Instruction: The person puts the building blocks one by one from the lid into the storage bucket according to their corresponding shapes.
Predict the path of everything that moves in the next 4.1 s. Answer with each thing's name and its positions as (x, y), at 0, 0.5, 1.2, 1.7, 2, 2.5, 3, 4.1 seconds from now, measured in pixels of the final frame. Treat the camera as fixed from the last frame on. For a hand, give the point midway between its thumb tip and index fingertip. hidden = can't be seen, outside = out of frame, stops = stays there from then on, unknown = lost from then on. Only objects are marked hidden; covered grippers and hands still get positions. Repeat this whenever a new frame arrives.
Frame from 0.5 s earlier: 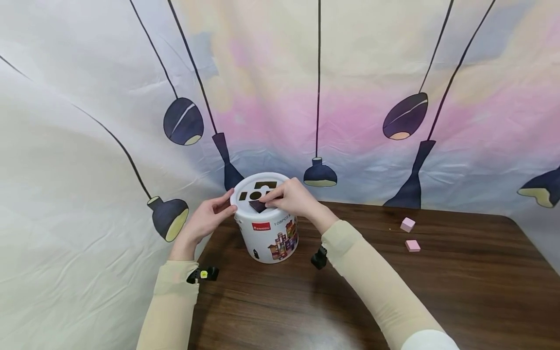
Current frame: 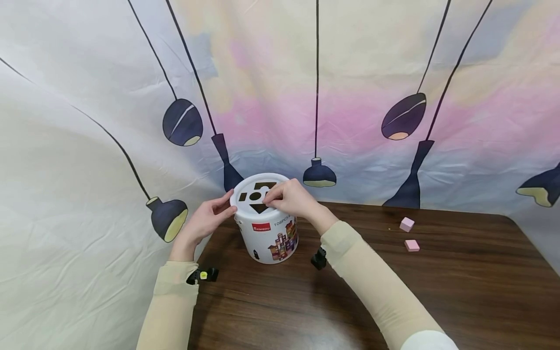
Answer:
right hand: (257, 203) (261, 196) (330, 199) (372, 214) (396, 222) (406, 240) (406, 242) (409, 245)

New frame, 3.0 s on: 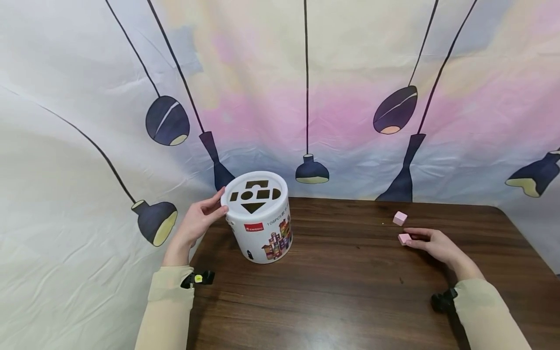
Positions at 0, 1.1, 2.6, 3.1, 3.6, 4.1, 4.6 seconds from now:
flat pink rectangular block: (405, 238) (409, 239) (406, 237) (384, 226) (365, 220) (341, 212) (301, 189)
right hand: (399, 237) (402, 240) (397, 238) (375, 227) (358, 221) (335, 211) (297, 189)

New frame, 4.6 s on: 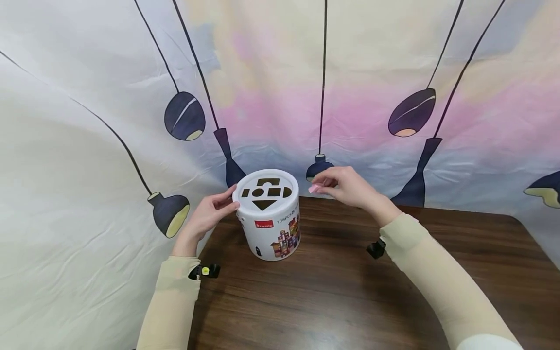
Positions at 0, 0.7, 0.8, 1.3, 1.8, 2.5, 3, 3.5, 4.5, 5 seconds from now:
flat pink rectangular block: (314, 189) (283, 180) (279, 179) (256, 180) (249, 188) (244, 193) hidden hidden hidden hidden
right hand: (308, 188) (276, 179) (271, 177) (247, 181) (240, 186) (236, 190) (239, 189) (245, 189) (347, 193) (398, 212)

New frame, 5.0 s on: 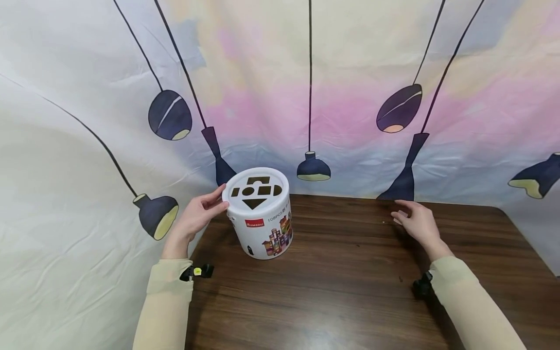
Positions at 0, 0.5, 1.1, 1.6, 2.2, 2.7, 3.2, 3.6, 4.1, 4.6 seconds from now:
pink cube block: (401, 217) (401, 217) (401, 217) (402, 218) (402, 219) (377, 206) (330, 190) (302, 184) (271, 184) (265, 185)
right hand: (387, 208) (394, 214) (395, 216) (396, 216) (396, 217) (371, 205) (323, 189) (294, 182) (263, 184) (255, 183)

